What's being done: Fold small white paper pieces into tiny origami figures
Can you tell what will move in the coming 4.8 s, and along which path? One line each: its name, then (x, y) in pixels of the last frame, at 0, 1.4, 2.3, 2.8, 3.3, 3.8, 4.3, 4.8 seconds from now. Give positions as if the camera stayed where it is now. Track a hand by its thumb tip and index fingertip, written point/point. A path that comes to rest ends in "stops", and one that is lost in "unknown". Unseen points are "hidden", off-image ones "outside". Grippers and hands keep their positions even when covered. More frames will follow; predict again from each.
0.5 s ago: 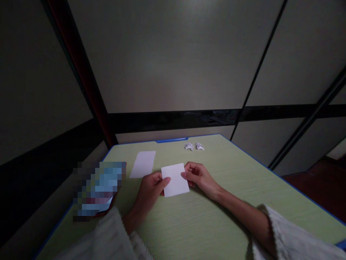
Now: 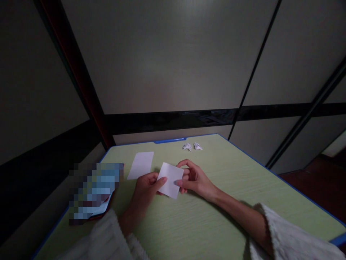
creased white folding paper: (170, 181) (172, 179) (173, 180) (173, 181) (173, 181) (174, 190) stops
left hand: (168, 179)/(167, 183) (170, 180)/(171, 174) (172, 182)/(172, 172) (172, 183)/(172, 173) (173, 183)/(174, 173) (173, 186)/(174, 195) (173, 187)/(170, 199) (174, 188)/(171, 201)
right hand: (178, 185)/(178, 171) (178, 172)/(182, 178) (176, 174)/(182, 182) (176, 175)/(180, 170) (175, 174)/(176, 179) (175, 183)/(175, 187) (175, 177)/(180, 180) (174, 174)/(180, 184)

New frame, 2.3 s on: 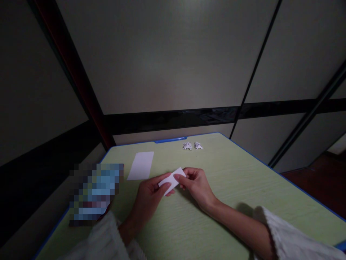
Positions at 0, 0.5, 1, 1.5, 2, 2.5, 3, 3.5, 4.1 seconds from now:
creased white folding paper: (172, 181) (172, 182) (171, 182) (173, 191) (175, 191) (175, 189) (171, 185) (166, 178) (175, 189)
left hand: (171, 183)/(171, 173) (171, 185)/(172, 174) (172, 184)/(173, 174) (172, 187)/(173, 196) (172, 188)/(169, 200) (173, 189)/(170, 203) (169, 184)/(166, 196) (165, 179)/(162, 193) (171, 184)/(171, 191)
right hand: (175, 175)/(181, 183) (175, 176)/(180, 171) (174, 175)/(175, 180) (174, 184)/(174, 189) (174, 178)/(179, 181) (173, 175)/(179, 185) (170, 179)/(172, 191) (171, 180)/(177, 191) (177, 175)/(184, 185)

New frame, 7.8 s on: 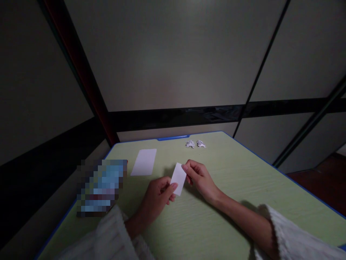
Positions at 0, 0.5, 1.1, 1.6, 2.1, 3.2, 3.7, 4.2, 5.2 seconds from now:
creased white folding paper: (178, 178) (174, 177) (175, 186) (176, 189) (173, 180) (176, 191) (177, 189) (173, 180) (191, 166)
left hand: (177, 183)/(176, 192) (171, 175)/(168, 173) (179, 188)/(176, 192) (180, 189)/(177, 194) (173, 181)/(175, 182) (182, 197)/(180, 194) (179, 193)/(168, 191) (173, 178)/(175, 184) (171, 180)/(173, 188)
right hand: (183, 165)/(188, 177) (172, 184)/(174, 188) (173, 199)/(181, 197) (176, 204)/(181, 196) (179, 180)/(185, 183) (176, 210)/(184, 193) (178, 204)/(177, 194) (172, 190)/(175, 181) (196, 156)/(200, 165)

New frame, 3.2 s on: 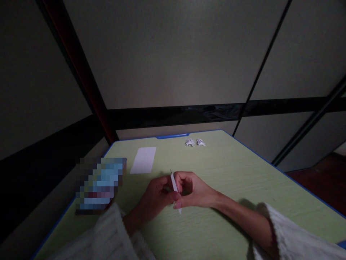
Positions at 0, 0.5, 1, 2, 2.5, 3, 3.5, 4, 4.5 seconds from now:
creased white folding paper: (175, 189) (176, 187) (172, 178) (191, 164) (174, 181) (163, 171) (173, 175) (183, 168) (178, 179)
left hand: (182, 194)/(179, 192) (179, 191)/(167, 189) (173, 176)/(174, 182) (170, 178)/(172, 186) (169, 174)/(169, 183) (155, 167)/(154, 177) (175, 180)/(172, 178) (173, 182)/(170, 173) (174, 181)/(170, 177)
right hand: (175, 208)/(183, 191) (177, 202)/(176, 191) (171, 188)/(174, 179) (195, 154)/(199, 164) (177, 172)/(180, 180) (183, 169)/(184, 176) (176, 173)/(180, 179) (183, 166)/(186, 162) (178, 174)/(176, 161)

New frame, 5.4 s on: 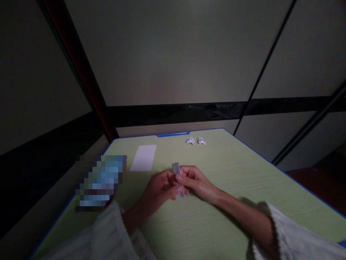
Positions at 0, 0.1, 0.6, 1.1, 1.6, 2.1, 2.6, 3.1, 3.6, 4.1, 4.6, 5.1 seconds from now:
creased white folding paper: (178, 179) (177, 182) (176, 183) (174, 171) (178, 176) (171, 164) (171, 163) (173, 169) (184, 184) (181, 176) (178, 178) (176, 175)
left hand: (183, 187)/(178, 186) (185, 191)/(180, 190) (184, 188)/(183, 192) (171, 174)/(171, 179) (176, 179)/(177, 182) (160, 165)/(159, 172) (153, 164)/(153, 171) (155, 164)/(156, 169) (165, 170)/(166, 173) (148, 170)/(151, 177) (149, 167)/(152, 174) (167, 169)/(160, 163)
right hand: (176, 178)/(179, 185) (176, 179)/(180, 188) (177, 179)/(179, 191) (182, 164)/(185, 169) (176, 173)/(176, 169) (181, 166)/(184, 158) (183, 162)/(193, 167) (194, 162)/(192, 159) (182, 172)/(182, 168) (182, 165)/(187, 165) (181, 167)/(186, 166) (181, 168)/(186, 167)

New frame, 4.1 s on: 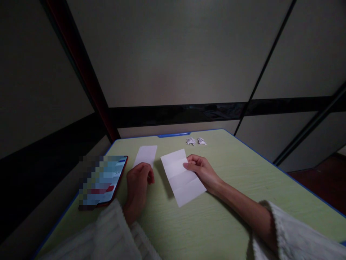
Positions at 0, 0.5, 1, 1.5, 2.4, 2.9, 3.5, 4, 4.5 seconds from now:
creased white folding paper: (182, 176) (179, 177) (177, 175) (173, 183) (173, 182) (172, 167) (169, 179) (170, 180) (178, 181)
left hand: (150, 170)/(152, 176) (150, 167)/(153, 173) (168, 169)/(161, 163) (164, 173)/(169, 174) (161, 168)/(164, 173) (170, 175)/(173, 177) (170, 170)/(166, 163) (169, 173)/(168, 172) (174, 174)/(167, 181)
right hand: (184, 165)/(188, 165) (182, 167)/(187, 166) (182, 168)/(188, 167) (186, 171)/(184, 172) (180, 172)/(182, 170) (176, 174)/(175, 178) (177, 172)/(178, 183) (174, 176)/(180, 178) (176, 175)/(180, 176)

